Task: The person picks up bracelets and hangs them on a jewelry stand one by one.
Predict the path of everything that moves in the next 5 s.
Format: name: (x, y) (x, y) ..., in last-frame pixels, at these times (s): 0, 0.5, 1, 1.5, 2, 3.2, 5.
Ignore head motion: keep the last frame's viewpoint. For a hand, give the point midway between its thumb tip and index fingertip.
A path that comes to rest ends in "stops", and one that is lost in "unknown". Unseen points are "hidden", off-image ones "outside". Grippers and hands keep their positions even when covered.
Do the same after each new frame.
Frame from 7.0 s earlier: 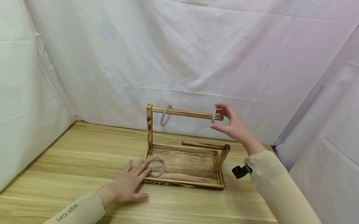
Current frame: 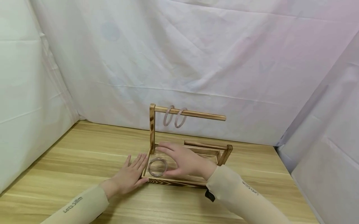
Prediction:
right hand: (159, 163) (161, 164) (160, 166) (156, 169) stops

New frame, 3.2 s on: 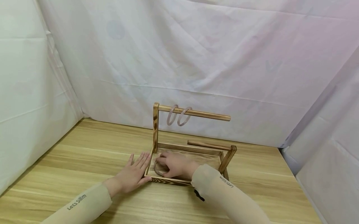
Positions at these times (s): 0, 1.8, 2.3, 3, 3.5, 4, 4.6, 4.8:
pale grayish translucent bangle: (162, 166) hidden (166, 162) (170, 159) (180, 150) (191, 143) (213, 136) (218, 136)

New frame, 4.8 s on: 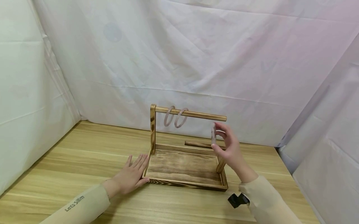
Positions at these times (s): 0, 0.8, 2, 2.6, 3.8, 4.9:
pale grayish translucent bangle: (214, 136) (231, 129) (229, 124) (228, 122) (220, 119) (210, 118)
right hand: (214, 133) (231, 126) (231, 121) (228, 120) (221, 118) (210, 117)

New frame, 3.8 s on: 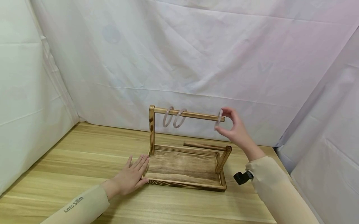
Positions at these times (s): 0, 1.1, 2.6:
pale grayish translucent bangle: (219, 119) (208, 118) hidden
right hand: (220, 118) (208, 117) unknown

